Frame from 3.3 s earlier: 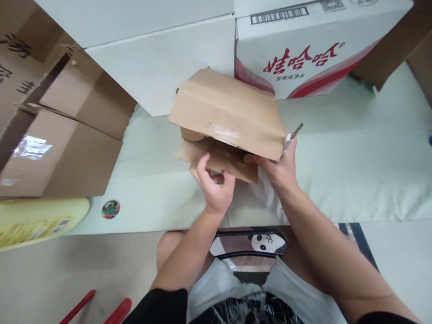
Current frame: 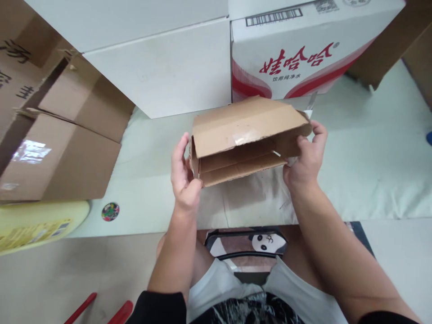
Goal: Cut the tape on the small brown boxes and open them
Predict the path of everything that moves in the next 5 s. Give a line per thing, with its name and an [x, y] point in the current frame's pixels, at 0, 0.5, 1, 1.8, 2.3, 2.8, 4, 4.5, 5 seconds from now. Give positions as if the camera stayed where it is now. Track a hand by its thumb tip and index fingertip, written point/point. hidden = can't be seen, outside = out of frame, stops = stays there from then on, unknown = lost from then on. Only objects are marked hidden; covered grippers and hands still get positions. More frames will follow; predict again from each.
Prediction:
flat brown cardboard box: [246, 140] [241, 149] [232, 153] [245, 176] [241, 176] [236, 185] [238, 178] stops
white utility knife: [308, 113] [308, 125] [299, 134] [317, 128] [302, 130] [288, 141] [297, 137] stops
left hand: [200, 170]/[186, 139] [201, 167]/[210, 170] [202, 161]/[192, 143] [203, 169]/[207, 163] [203, 167]/[203, 163] [199, 168]/[199, 165] [200, 165]/[199, 145] [201, 163]/[201, 147] [201, 163]/[200, 148]
right hand: [297, 138]/[305, 126] [298, 135]/[296, 139] [276, 143]/[286, 145] [296, 136]/[301, 143] [282, 144]/[291, 137] [277, 156]/[275, 147] [277, 152]/[286, 146] [277, 149]/[282, 144] [278, 151]/[286, 146]

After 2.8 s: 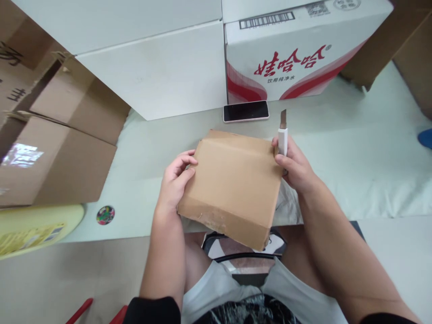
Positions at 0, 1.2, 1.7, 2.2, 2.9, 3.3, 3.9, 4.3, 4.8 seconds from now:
flat brown cardboard box: [232, 187] [233, 180] [234, 180] [233, 181] [234, 187] [239, 199] [239, 194] [238, 196] [228, 197]
white utility knife: [283, 142] [292, 138] [293, 135] [293, 135] [293, 136] [285, 141] [292, 137] [289, 140] [279, 147]
left hand: [194, 170]/[194, 167] [196, 167]/[195, 147] [196, 165]/[197, 149] [196, 165]/[196, 150] [195, 161]/[196, 150] [196, 171]/[204, 163] [185, 157]/[178, 165] [202, 164]/[192, 156] [190, 161]/[178, 156]
right hand: [272, 157]/[270, 148] [273, 153]/[281, 147] [272, 150]/[277, 146] [273, 152]/[282, 147] [275, 155]/[283, 147] [268, 158]/[275, 153] [267, 154]/[280, 149] [265, 153]/[278, 151] [263, 158]/[269, 159]

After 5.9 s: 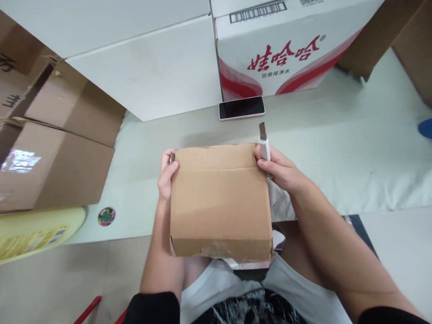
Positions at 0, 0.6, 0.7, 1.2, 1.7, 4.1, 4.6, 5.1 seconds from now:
flat brown cardboard box: [220, 200] [223, 201] [223, 201] [229, 204] [219, 206] hidden [419, 12] [307, 90]
white utility knife: [265, 150] [264, 151] [264, 150] [271, 148] [270, 147] [261, 162] stops
left hand: [179, 160]/[175, 155] [179, 161]/[178, 156] [181, 160]/[178, 154] [189, 172]/[194, 155] [192, 170]/[199, 153] [150, 152]/[168, 146] [157, 155]/[171, 151] [111, 177]/[120, 178]

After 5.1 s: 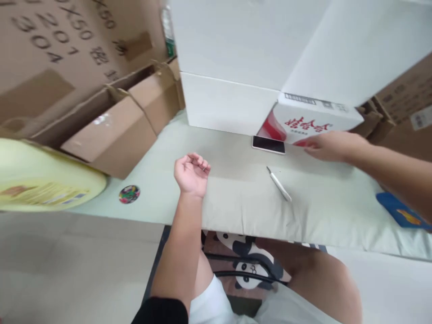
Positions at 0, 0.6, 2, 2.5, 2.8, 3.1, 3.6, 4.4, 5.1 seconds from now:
small oblong brown box with clear tape: [111, 138] [136, 129] [232, 211] [219, 202] [216, 198] [218, 199] [215, 194] [205, 184] [238, 152]
left hand: [186, 155]/[193, 158] [96, 174]/[103, 183] [261, 160]/[253, 153] [233, 163]/[221, 163] [222, 155]/[221, 161] [226, 152]/[220, 148] [226, 155]/[222, 148] unknown
right hand: [306, 149]/[307, 152] [123, 128]/[110, 128] unknown

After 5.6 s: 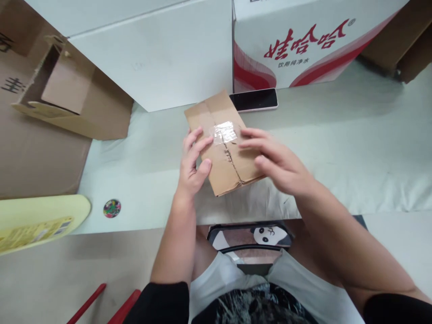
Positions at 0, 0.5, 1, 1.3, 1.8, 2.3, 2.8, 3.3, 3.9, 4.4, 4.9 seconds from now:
white utility knife: hidden [271, 147] [332, 115] [338, 128] [327, 166] [310, 175] [309, 170] [333, 151] [316, 161] [297, 167] [305, 170]
small oblong brown box with clear tape: [225, 144] [226, 145] [250, 164] stops
left hand: [208, 163]/[208, 141] [209, 161]/[212, 141] [233, 179]/[237, 161] stops
right hand: [250, 159]/[238, 150] [269, 146]/[269, 139] [311, 114]/[298, 107] [274, 137]/[270, 141] [257, 153]/[255, 157] [259, 157]/[264, 155] [258, 162]/[262, 157] [272, 150]/[279, 146] [260, 158]/[270, 153] [252, 159]/[259, 154] [257, 163]/[267, 159]

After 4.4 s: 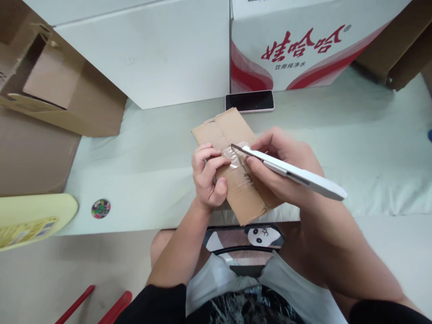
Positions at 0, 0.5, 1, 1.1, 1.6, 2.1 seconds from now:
white utility knife: [290, 172] [298, 175] [309, 177] [323, 174] [341, 125] [273, 139]
small oblong brown box with clear tape: [243, 167] [243, 166] [243, 166] [243, 166] [243, 166] [220, 156]
left hand: [225, 179]/[229, 162] [224, 179]/[229, 163] [224, 179]/[229, 162] [223, 179]/[228, 162] [222, 178]/[228, 163] [197, 166]/[202, 155]
right hand: [246, 162]/[253, 157] [250, 166]/[260, 163] [256, 172]/[268, 173] [262, 169]/[270, 167] [296, 134]/[306, 126] [276, 147]/[274, 137]

